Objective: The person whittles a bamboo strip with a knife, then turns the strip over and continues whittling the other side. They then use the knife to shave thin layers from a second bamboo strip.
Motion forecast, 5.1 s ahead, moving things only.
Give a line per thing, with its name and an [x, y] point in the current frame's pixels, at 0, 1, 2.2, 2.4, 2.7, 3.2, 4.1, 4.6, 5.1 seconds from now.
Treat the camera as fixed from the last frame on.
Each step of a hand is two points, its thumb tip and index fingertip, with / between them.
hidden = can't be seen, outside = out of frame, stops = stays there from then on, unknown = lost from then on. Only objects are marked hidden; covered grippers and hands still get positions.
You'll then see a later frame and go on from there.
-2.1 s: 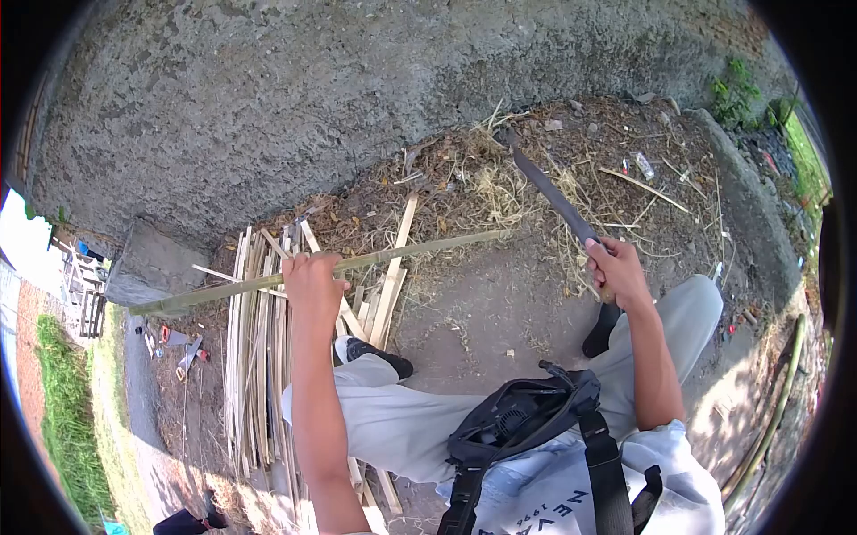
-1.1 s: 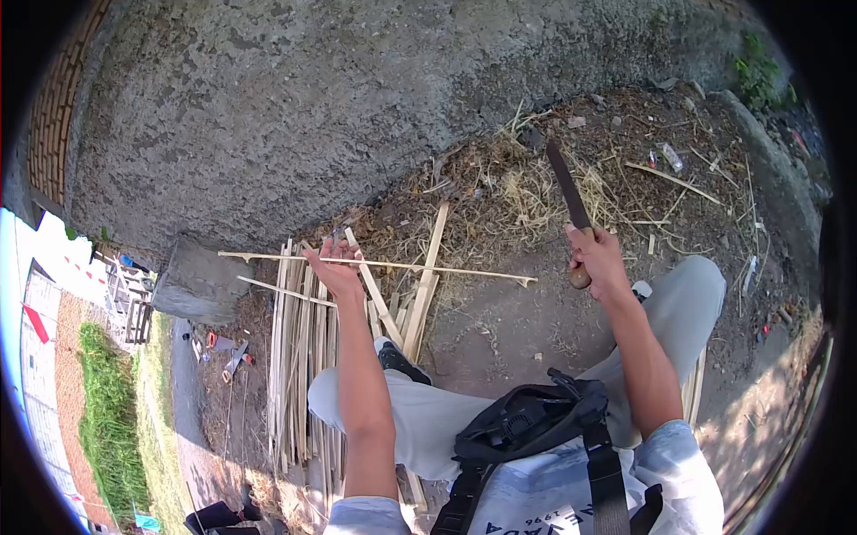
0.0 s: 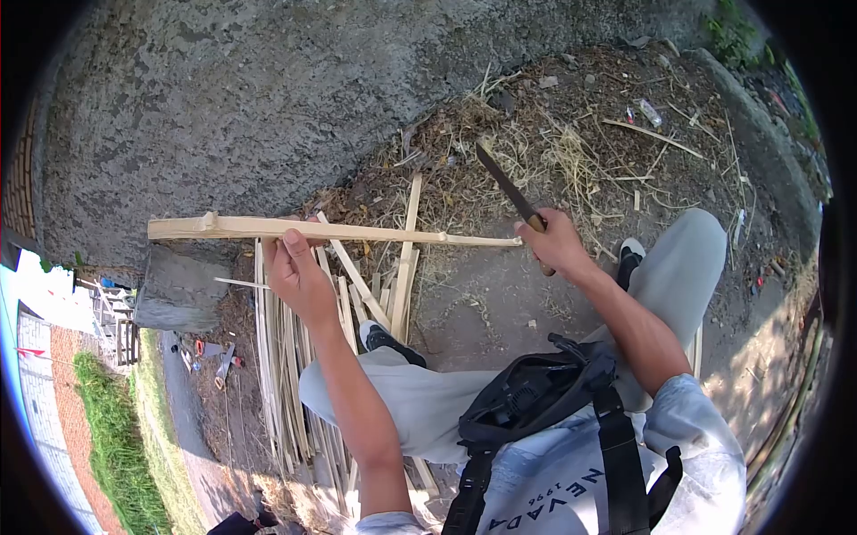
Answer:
long bamboo strip: [345, 231] [418, 163] [513, 162] [512, 158] [506, 162] [508, 163] [417, 216] [394, 244] [380, 266]
large knife with wooden handle: [516, 197] [484, 219] [523, 219] [498, 190] [505, 189] [502, 201] [500, 233] [575, 203] [581, 196]
left hand: [290, 230]/[306, 224] [342, 101]/[357, 143] [448, 80]/[459, 136] [451, 82]/[455, 142] [438, 83]/[443, 134] [452, 82]/[450, 138] [303, 175]/[323, 215] [281, 225]/[304, 254] [246, 254]/[270, 280]
right hand: [520, 226]/[532, 234] [505, 255]/[510, 255] [525, 230]/[538, 253] [527, 222]/[538, 245] [533, 229]/[536, 243] [523, 238]/[531, 250] [526, 267]/[530, 267] [562, 222]/[563, 223] [576, 213]/[576, 202]

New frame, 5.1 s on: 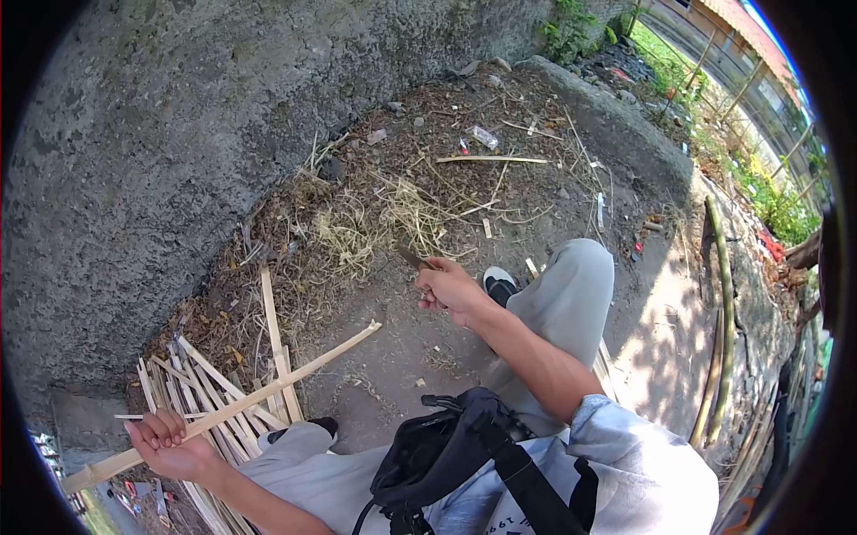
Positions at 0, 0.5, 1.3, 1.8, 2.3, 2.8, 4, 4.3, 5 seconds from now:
long bamboo strip: [244, 403] [214, 376] [217, 381] [217, 379] [225, 363] [222, 366] [205, 373] stops
large knife with wooden handle: [420, 262] [394, 249] [410, 324] [377, 360] [378, 355] [386, 360] [384, 360] [344, 364] [346, 369]
left hand: [125, 424]/[155, 445] [104, 353]/[131, 386] [110, 367]/[139, 396] [115, 369]/[141, 401] [115, 347]/[140, 383] [113, 354]/[141, 390] [117, 351]/[141, 389] stops
right hand: [419, 283]/[417, 269] [406, 257]/[407, 258] [397, 333]/[414, 334] [385, 371]/[402, 380] [392, 362]/[400, 385] [398, 368]/[413, 378] [400, 361]/[404, 379] [380, 381]/[398, 388] [362, 377]/[380, 390]

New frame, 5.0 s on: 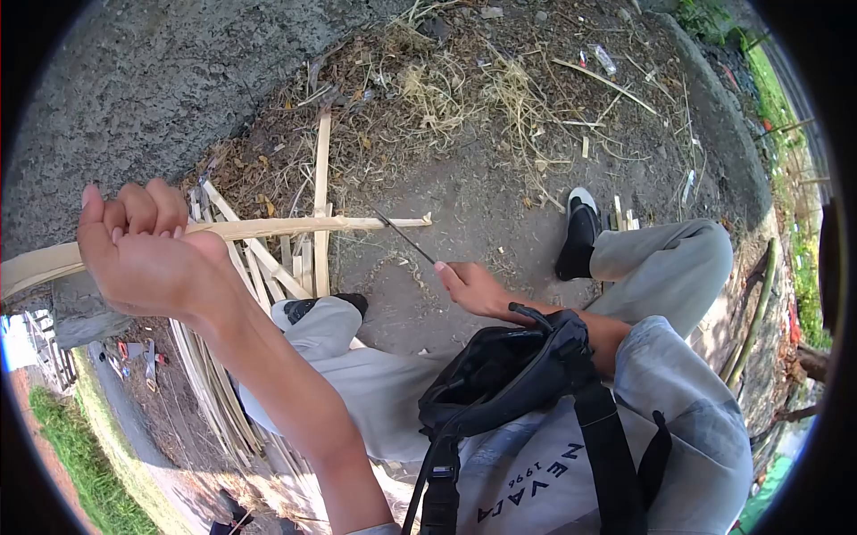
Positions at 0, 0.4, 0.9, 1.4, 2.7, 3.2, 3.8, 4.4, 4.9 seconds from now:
long bamboo strip: [254, 227] [257, 231] [266, 228] [260, 222] [315, 230] [329, 223] [294, 246] [275, 270] [289, 255]
large knife with wooden handle: [418, 249] [439, 242] [434, 242] [427, 242] [410, 241] [395, 218] [406, 228] [428, 231] [420, 242]
left hand: [98, 186]/[124, 255] [94, 200]/[125, 260] [91, 198]/[124, 260] [91, 195]/[119, 254] [100, 184]/[159, 274] [136, 181]/[160, 258] [119, 238]/[150, 297] [111, 296]/[143, 335] [112, 269]/[142, 319]
right hand: [439, 263]/[449, 284] [456, 260]/[468, 276] [454, 263]/[466, 282] [440, 255]/[454, 272] [440, 253]/[456, 271] [437, 240]/[455, 260] [434, 243]/[446, 255] [448, 246]/[462, 253] [450, 253]/[461, 264]

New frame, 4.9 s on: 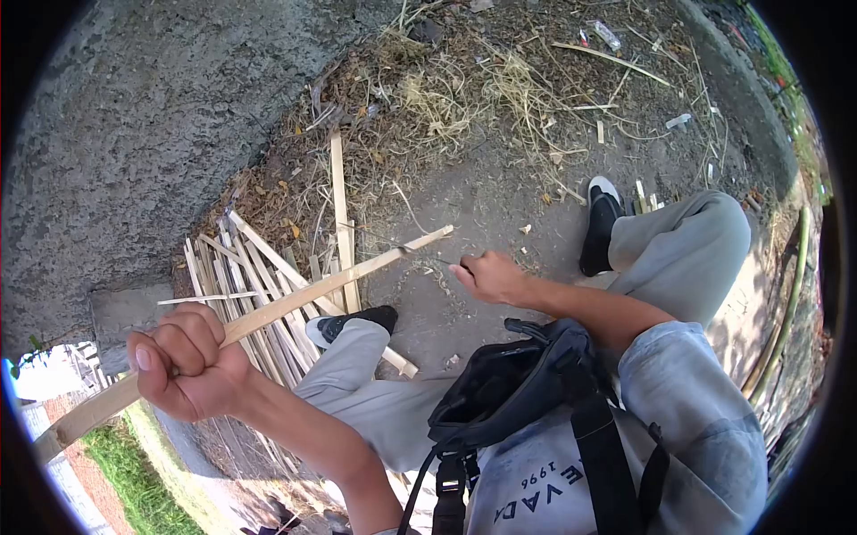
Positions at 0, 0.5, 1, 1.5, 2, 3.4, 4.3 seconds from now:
long bamboo strip: [274, 310] [269, 316] [280, 309] [293, 300] [231, 290] [311, 263] [289, 237]
large knife with wooden handle: [431, 257] [474, 244] [451, 251] [483, 244] [409, 222] [628, 160] [595, 147]
left hand: [137, 344]/[167, 372] [136, 350]/[166, 375] [141, 338]/[168, 367] [131, 331]/[165, 366] [73, 308]/[133, 308] [93, 307]/[147, 334] [91, 250]/[138, 286]
right hand: [460, 266]/[476, 275] [491, 263]/[506, 270] [475, 265]/[489, 273] [497, 260]/[510, 270] [448, 249]/[471, 264] [602, 160]/[612, 173] [594, 111]/[603, 122]

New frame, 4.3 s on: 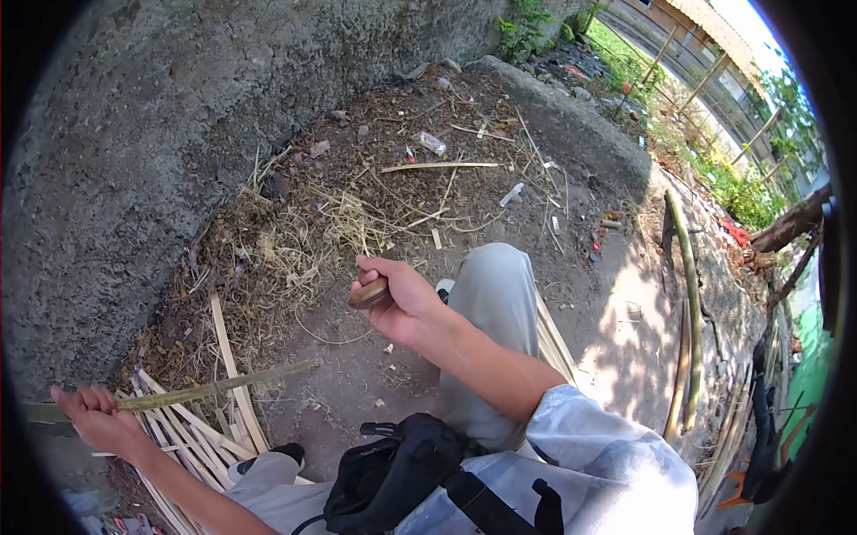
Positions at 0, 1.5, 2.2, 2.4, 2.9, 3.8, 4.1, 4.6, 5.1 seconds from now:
long bamboo strip: [181, 395] [192, 412] [155, 432] [159, 429] [172, 440] [186, 446] [187, 443] [185, 438] [194, 443]
large knife with wooden handle: [368, 286] [381, 274] [256, 364] [206, 397] [284, 385] [288, 403] [317, 378] [302, 395] [303, 400]
left hand: [57, 392]/[92, 424] [62, 417]/[99, 443] [75, 431]/[115, 453] [79, 436]/[121, 455] [80, 458]/[122, 476] [91, 472]/[129, 499] [90, 470]/[123, 494] [85, 459]/[120, 489] [100, 479]/[128, 493]
right hand: [362, 258]/[371, 264] [382, 243]/[387, 252] [284, 399]/[302, 395] [250, 413]/[272, 421] [297, 395]/[322, 411] [304, 406]/[325, 417] [331, 391]/[350, 402] [319, 404]/[338, 413] [315, 403]/[334, 415]

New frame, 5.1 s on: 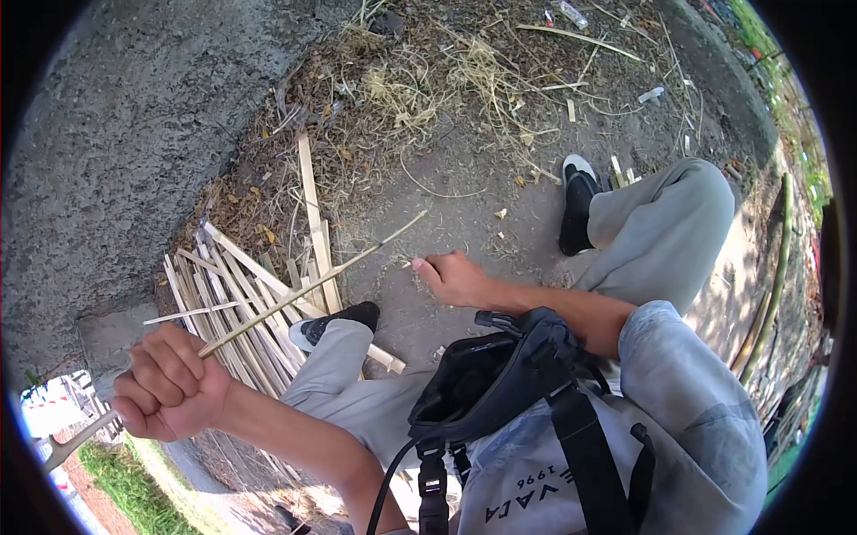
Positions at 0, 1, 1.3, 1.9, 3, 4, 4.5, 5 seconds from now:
long bamboo strip: [261, 317] [260, 319] [261, 315] [246, 298] [274, 118] [572, 87] [580, 84] [603, 70]
large knife with wooden handle: [406, 255] [408, 238] [425, 233] [403, 242] [410, 81] [688, 64] [687, 65] [677, 62]
left hand: [110, 401]/[154, 406] [132, 420]/[163, 413] [125, 409]/[158, 405] [100, 365]/[147, 382] [221, 299]/[312, 108] [345, 248]/[332, 229] [341, 246]/[334, 232] [336, 238]/[333, 235]
right hand: [422, 262]/[438, 279] [435, 257]/[450, 271] [449, 253]/[464, 267] [438, 262]/[452, 275] [404, 223]/[434, 185] [662, 40]/[651, 39] [668, 41]/[655, 41] [659, 41]/[645, 39]

